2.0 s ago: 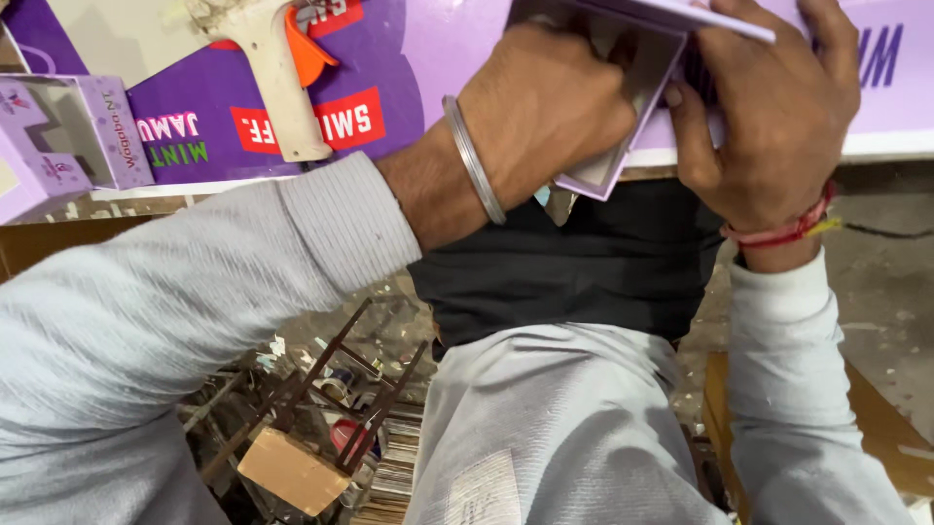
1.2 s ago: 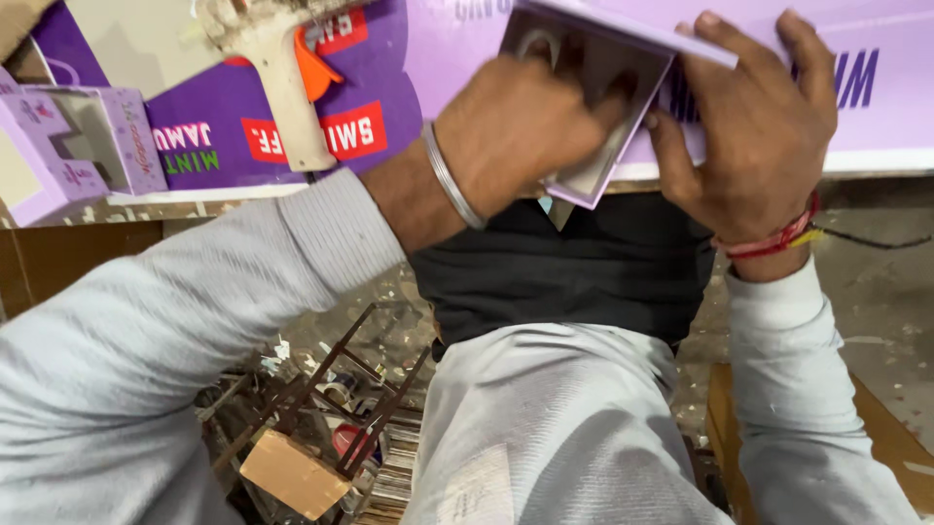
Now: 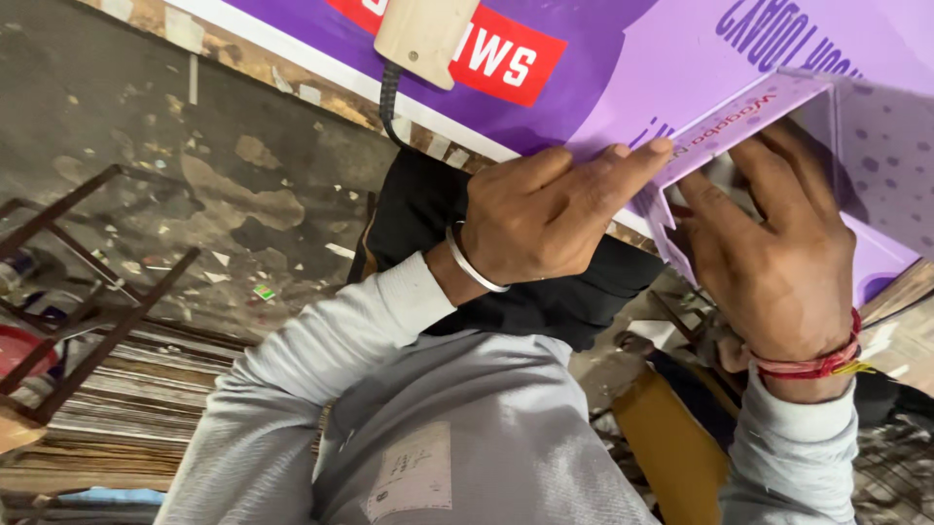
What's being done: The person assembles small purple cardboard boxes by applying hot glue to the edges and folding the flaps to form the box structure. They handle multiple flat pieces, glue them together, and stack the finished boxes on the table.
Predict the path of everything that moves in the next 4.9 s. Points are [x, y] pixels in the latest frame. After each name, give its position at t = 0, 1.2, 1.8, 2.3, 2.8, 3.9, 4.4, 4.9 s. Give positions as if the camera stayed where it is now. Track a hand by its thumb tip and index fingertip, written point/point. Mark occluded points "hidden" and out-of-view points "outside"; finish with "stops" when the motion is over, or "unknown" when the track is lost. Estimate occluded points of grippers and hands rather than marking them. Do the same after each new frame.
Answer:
purple box with hinged printed lid: [781, 182] [764, 149] [693, 127] [676, 126] [635, 116] [631, 127] [638, 141] [682, 88]
left hand: [600, 162]/[663, 139] [809, 127]/[815, 48] [667, 70]/[644, 24] [636, 74]/[661, 23] [667, 33]/outside [623, 95]/[610, 67] [602, 176]/[634, 165] [628, 130]/[640, 134]
right hand: [699, 201]/[683, 163] [637, 197]/[617, 127] [615, 199]/[604, 125] [583, 205]/[586, 144] [730, 214]/[780, 202] [666, 137]/[719, 115] [668, 167]/[727, 125] [702, 117]/[788, 82]

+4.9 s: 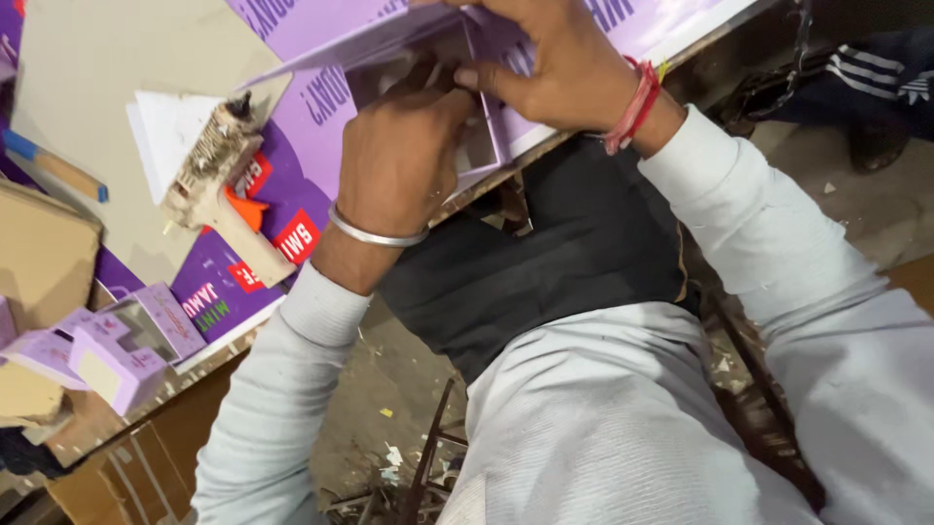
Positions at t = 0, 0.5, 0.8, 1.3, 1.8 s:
purple box with hinged printed lid: [423, 95] [427, 103] [431, 109] [440, 108] [458, 118]
left hand: [455, 134]/[464, 124] [496, 196]/[442, 120] [450, 191]/[392, 154] [440, 182]/[405, 151] [489, 193]/[428, 161]
right hand: [466, 73]/[438, 13] [531, 51]/[465, 60] [529, 139]/[490, 107] [516, 184]/[504, 128] [533, 159]/[511, 122]

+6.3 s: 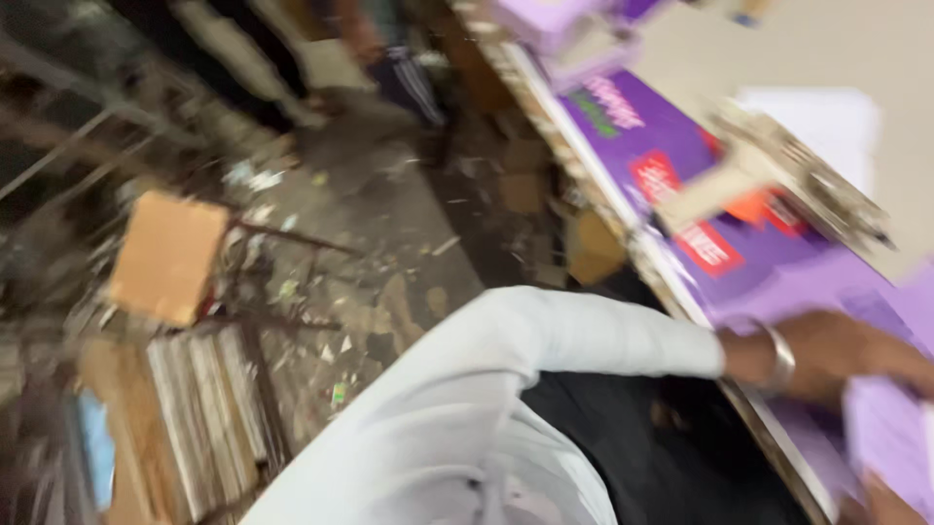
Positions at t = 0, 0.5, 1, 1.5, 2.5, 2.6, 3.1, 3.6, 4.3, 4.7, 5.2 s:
flat purple dotted box cover: [893, 430] [786, 422] [834, 484] [808, 470] [836, 490] [830, 492] [850, 422] [827, 431] stops
hot glue gun with orange trigger: [766, 168] [766, 168] [766, 168] [766, 168] [766, 168] [766, 168] [766, 168] [746, 157] [755, 178] [707, 136] [679, 229]
left hand: [921, 425]/outside [773, 376]/[801, 309] [724, 332]/[705, 309] [701, 339]/[691, 322] [690, 373]/[693, 355] [662, 411]/[675, 405] [660, 430]/[653, 442] [678, 185]/[655, 144] [666, 216]/[673, 200] [654, 175]/[620, 184] [596, 246]/[599, 233]

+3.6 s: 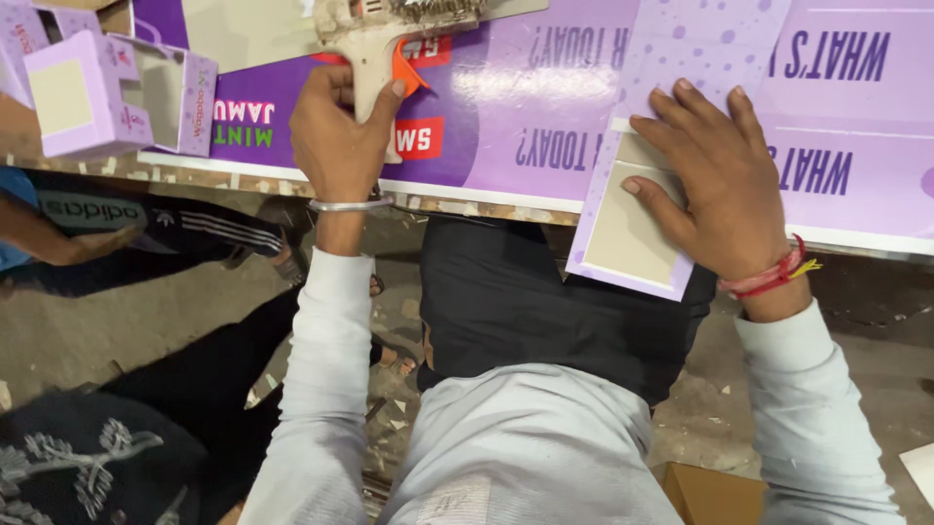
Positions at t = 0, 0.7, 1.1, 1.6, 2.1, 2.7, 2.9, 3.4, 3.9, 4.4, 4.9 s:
hot glue gun with orange trigger: [382, 29] [365, 66] [310, 72] [388, 149] [609, 174] [620, 158] [620, 166] [596, 179] [517, 172] [528, 157] [605, 157]
left hand: [401, 85]/[352, 77] [402, 129]/[394, 111] [363, 110]/[358, 140] [398, 199]/[394, 186] [560, 233]/[570, 196] [560, 221]/[563, 181] [555, 230]/[563, 193] [538, 246]/[545, 206] [478, 238]/[477, 221] [495, 217]/[490, 208] [559, 217]/[562, 177]
right hand: [628, 182]/[640, 124] [629, 179]/[646, 125] [630, 179]/[646, 119] [671, 195]/[742, 104] [638, 242]/[765, 95] [623, 249]/[740, 107] [621, 249]/[754, 108] [635, 246]/[735, 121] [646, 245]/[751, 121] [647, 246]/[754, 122] [638, 242]/[738, 122]

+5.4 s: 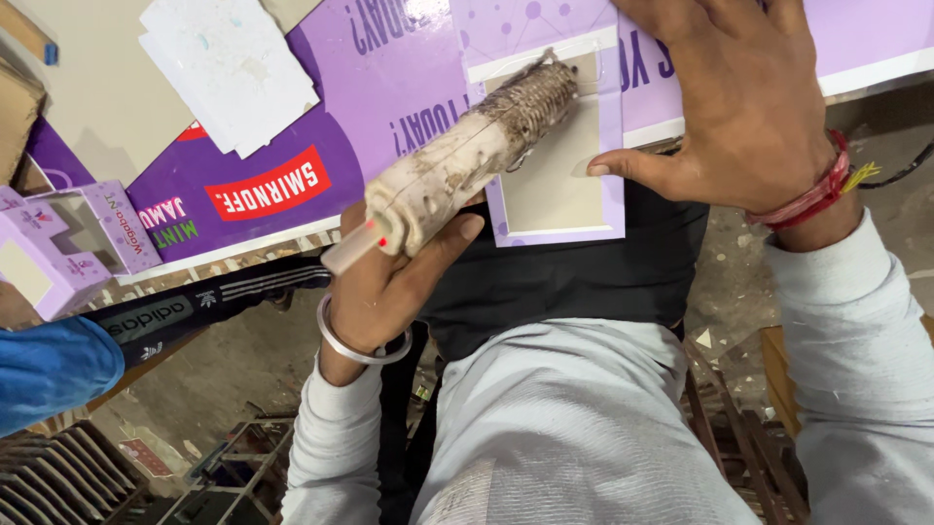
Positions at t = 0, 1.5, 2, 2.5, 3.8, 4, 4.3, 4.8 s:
hot glue gun with orange trigger: [464, 153] [237, 135] [210, 147] stops
purple open box tray with grey base: hidden hidden hidden outside [668, 158] [584, 208] [529, 150] [546, 37]
left hand: [474, 227]/[467, 175] [264, 129]/[281, 188] unknown
right hand: [600, 169]/[634, 2] [661, 112]/outside [697, 82]/outside [676, 104]/outside [685, 212]/[693, 82] [630, 241]/[638, 94] [610, 207]/[683, 30] [678, 40]/outside

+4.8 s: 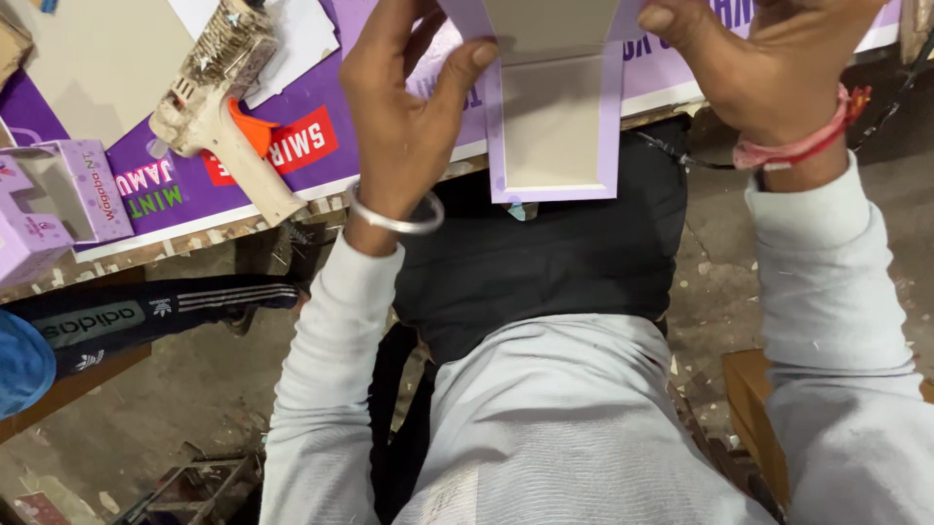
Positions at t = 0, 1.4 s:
flat purple dotted box cover: [553, 80] [546, 126]
purple open box tray with grey base: [552, 22] [602, 60]
left hand: [496, 45]/outside [577, 158]/[462, 8]
right hand: [664, 35]/outside [587, 95]/[628, 55]

